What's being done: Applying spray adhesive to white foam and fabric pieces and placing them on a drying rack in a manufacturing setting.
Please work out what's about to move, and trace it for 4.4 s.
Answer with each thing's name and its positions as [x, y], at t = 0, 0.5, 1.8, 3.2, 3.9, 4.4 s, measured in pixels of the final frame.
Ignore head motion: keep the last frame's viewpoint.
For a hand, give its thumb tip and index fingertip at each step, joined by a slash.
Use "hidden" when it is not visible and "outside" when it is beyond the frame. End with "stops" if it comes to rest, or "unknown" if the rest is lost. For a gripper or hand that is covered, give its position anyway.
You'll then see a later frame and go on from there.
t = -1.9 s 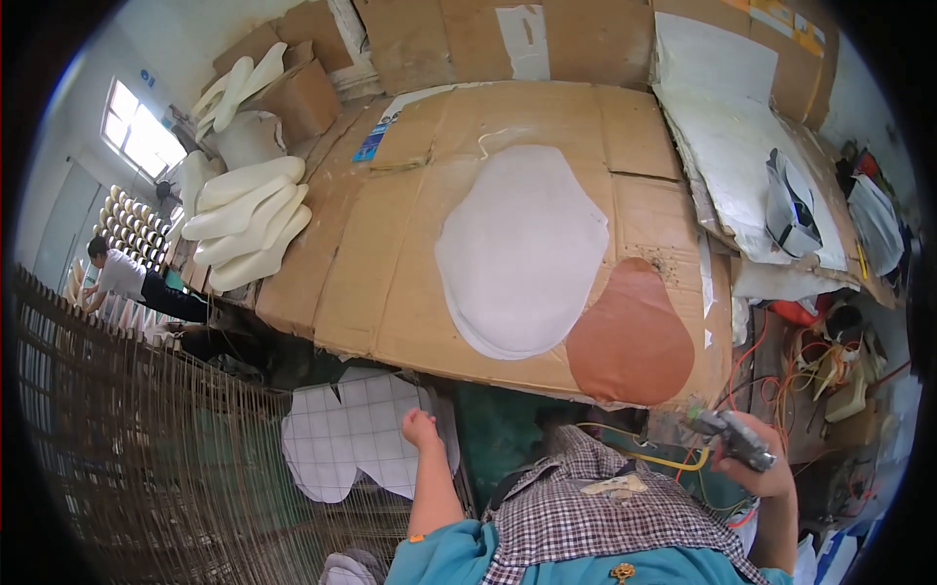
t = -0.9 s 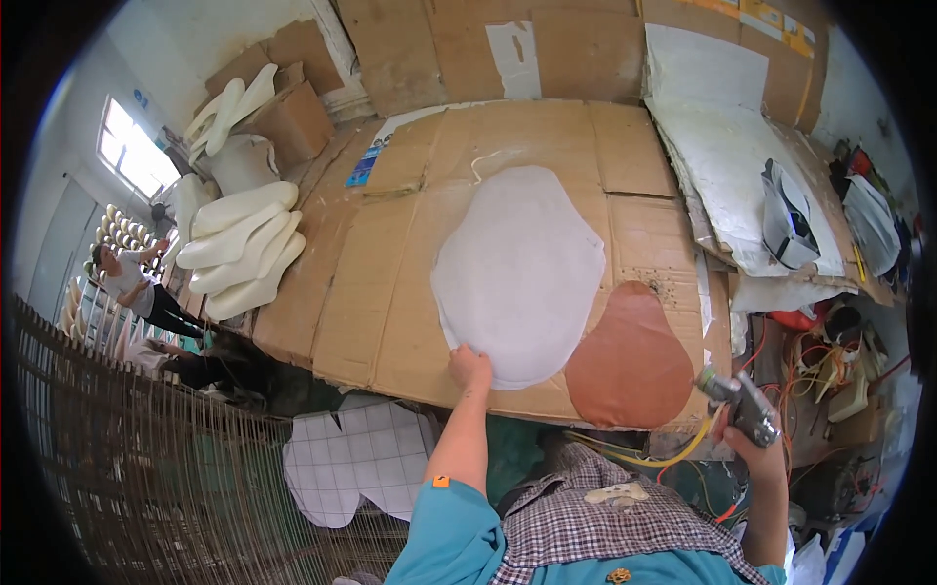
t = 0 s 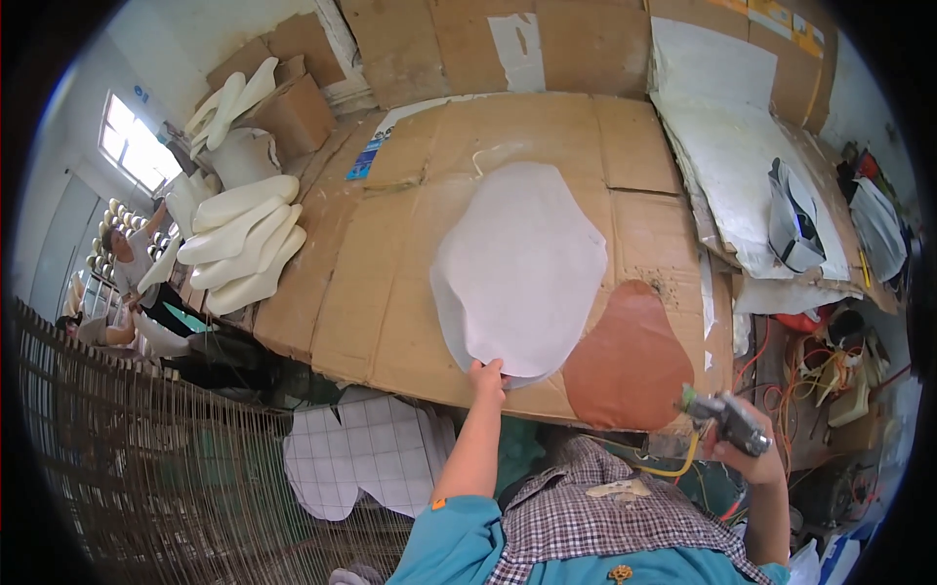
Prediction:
metal spray gun: [729, 420] [748, 410] [753, 390] [774, 458] [753, 466] [737, 463]
white foam-backed fabric piece: [520, 271] [520, 271] [407, 438] [347, 491] [348, 488] [354, 472]
left hand: [500, 360]/[492, 354] [500, 365]/[492, 360] [285, 433]/[294, 399] [246, 487]/[241, 463] [240, 484]/[240, 458] [243, 478]/[241, 450]
right hand: [716, 450]/[717, 403] [738, 438]/[739, 388] [753, 422]/[747, 380] [755, 496]/[764, 448] [737, 501]/[747, 448] [717, 503]/[724, 451]

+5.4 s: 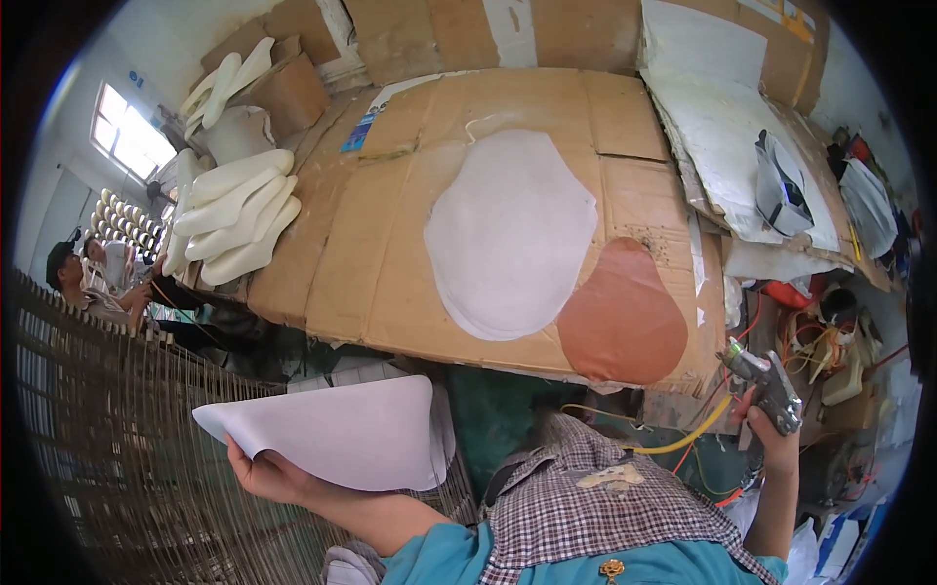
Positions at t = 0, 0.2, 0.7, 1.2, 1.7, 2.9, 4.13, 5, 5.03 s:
metal spray gun: [766, 383] [756, 404] [750, 325] [608, 271] stops
white foam-backed fabric piece: [337, 430] [339, 439] [346, 449] [343, 407] [341, 469] [298, 433] stops
white foam-backed fabric piece: [511, 234] [511, 234] [511, 234] [511, 234] [511, 234] [511, 234] [416, 390] [376, 416] [376, 416]
left hand: [226, 441]/[225, 417] [230, 450]/[228, 426] [240, 446]/[235, 429] [243, 444]/[234, 431] [275, 489]/[266, 483] [347, 446]/[344, 445] [395, 482]/[384, 467] [403, 469]/[393, 469] [403, 462]/[392, 458]
right hand: [748, 417]/[756, 367] [748, 428]/[748, 380] [744, 351]/[737, 314] [518, 345]/[507, 348] [365, 386]/[366, 387] [449, 321]/[445, 311] [447, 302]/[446, 302] [439, 329]/[431, 319] [477, 307]/[470, 293]

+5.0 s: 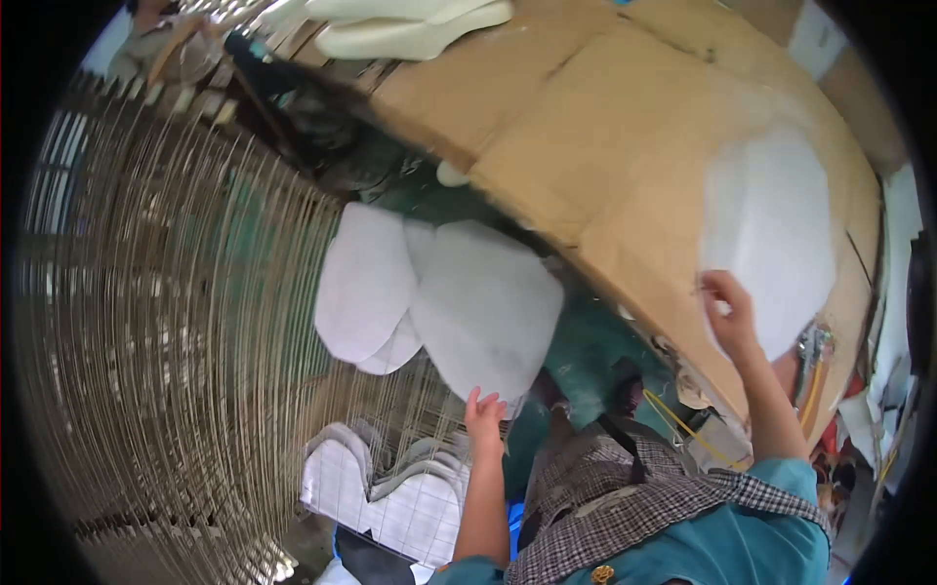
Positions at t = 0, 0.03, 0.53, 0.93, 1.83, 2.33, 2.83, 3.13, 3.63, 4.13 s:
metal spray gun: [810, 351] [810, 351] [809, 349] [824, 472] [815, 544] [826, 533] [813, 559] [810, 551] [817, 540] [835, 528]
left hand: [497, 402]/[478, 389] [505, 397]/[488, 381] [729, 354]/[742, 325] [717, 350]/[729, 318] [574, 379]/[572, 369] [569, 384]/[569, 377] [573, 382]/[573, 375] [608, 352]/[608, 342] [677, 288]/[672, 273] [690, 282]/[681, 277]
right hand: [686, 303]/[685, 283] [732, 308]/[736, 288] [805, 370]/[823, 343] [814, 490]/[834, 458] [806, 557]/[830, 526] [811, 549]/[833, 521] [802, 570]/[824, 543] [794, 567]/[818, 535] [806, 553]/[828, 524] [824, 540]/[842, 511]

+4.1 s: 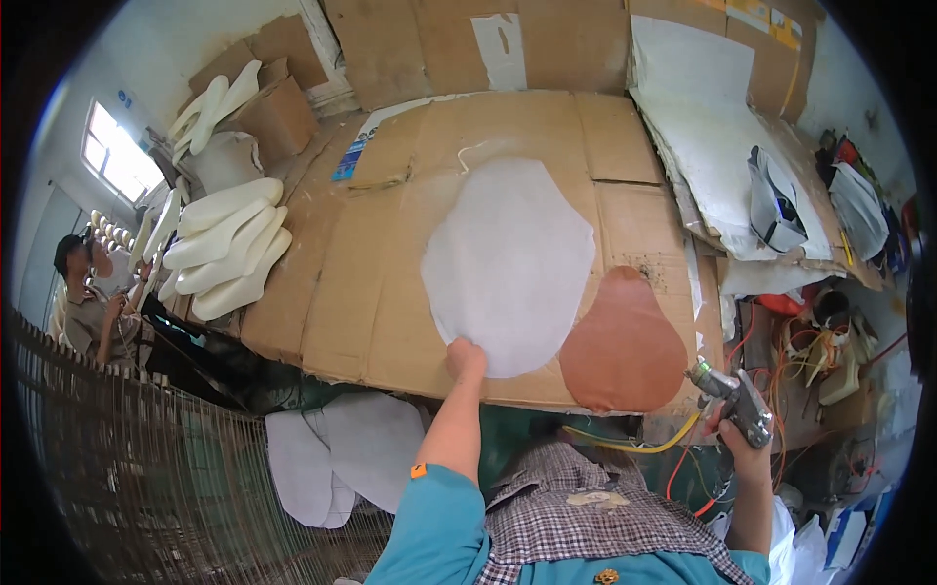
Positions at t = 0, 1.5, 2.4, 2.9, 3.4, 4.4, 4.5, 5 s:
metal spray gun: [738, 399] [743, 421] [730, 461] [701, 448] [715, 449] [745, 467] [726, 482] [719, 462]
white foam-backed fabric piece: [508, 268] [432, 358] [320, 447] [325, 454] [322, 453] [326, 448] [327, 444] [334, 449]
left hand: [473, 346]/[469, 348] [340, 374]/[350, 342] [233, 454]/[241, 414] [242, 454]/[252, 412] [241, 452]/[253, 423] [245, 440]/[257, 409] [248, 440]/[259, 409] [251, 445]/[261, 419]
right hand: [722, 424]/[729, 382] [735, 449]/[735, 406] [716, 489]/[728, 441] [684, 484]/[690, 436] [701, 476]/[709, 430] [720, 503]/[735, 455] [706, 515]/[717, 467] [697, 497]/[706, 455]

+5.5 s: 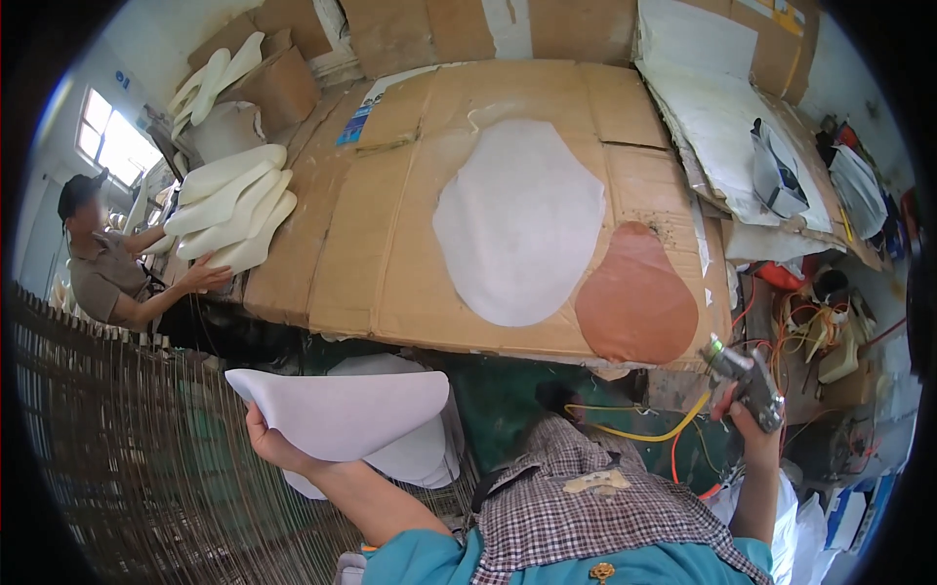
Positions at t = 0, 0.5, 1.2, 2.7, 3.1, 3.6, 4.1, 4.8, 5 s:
metal spray gun: [748, 380] [760, 377] [665, 236] [621, 266] stops
white foam-backed fabric piece: [344, 412] [349, 431] [390, 423] outside stops
white foam-backed fabric piece: [518, 222] [518, 222] [518, 222] [518, 222] [529, 219] [513, 267] [508, 327] outside outside
left hand: [258, 406]/[268, 377] [274, 435]/[282, 409] [325, 452]/[309, 440] [400, 546]/[397, 544] [480, 369]/[476, 361] [503, 365]/[504, 358] [468, 431]/[460, 420] outside outside
right hand: [734, 405]/[739, 365] [756, 399]/[751, 355] [660, 252]/[660, 232] [480, 370]/[474, 359] [548, 301]/[549, 295] [518, 381]/[518, 372] [558, 249]/[565, 248] [474, 559]/[473, 554] [477, 516]/[475, 511]

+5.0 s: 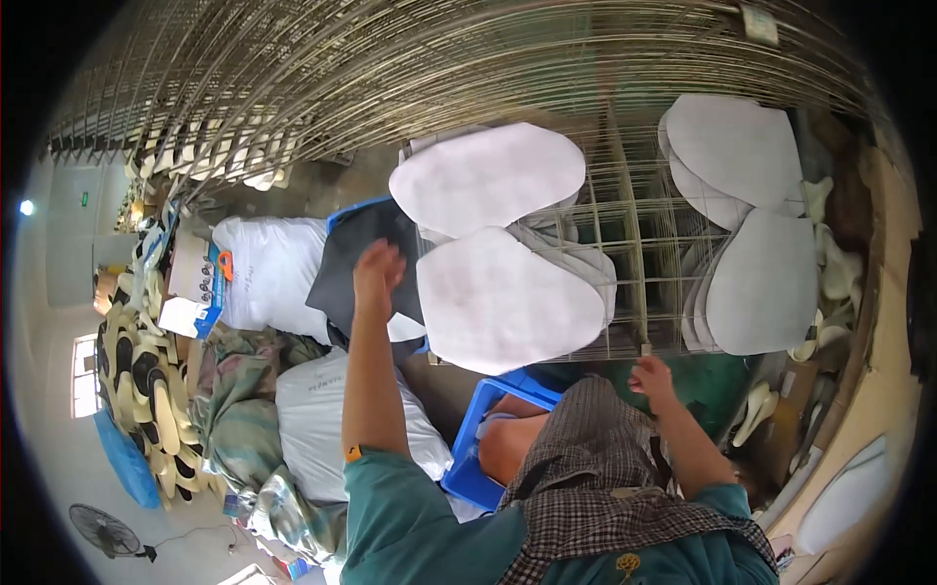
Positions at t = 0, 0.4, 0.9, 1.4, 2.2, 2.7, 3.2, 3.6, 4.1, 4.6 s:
left hand: [389, 257]/[386, 245] [313, 105]/[334, 89] [496, 373]/[487, 366] [762, 377]/[763, 360] [810, 406]/[807, 406] [824, 402]/[823, 393] [849, 422]/[849, 416] [846, 416]/[853, 396] [849, 431]/[844, 417] [861, 414]/[857, 401]
right hand: [636, 369]/[638, 363] [699, 379]/[698, 382] [750, 446]/[744, 448] [762, 560]/[752, 561] outside outside outside [760, 581]/[767, 582] [760, 579]/[769, 578] outside

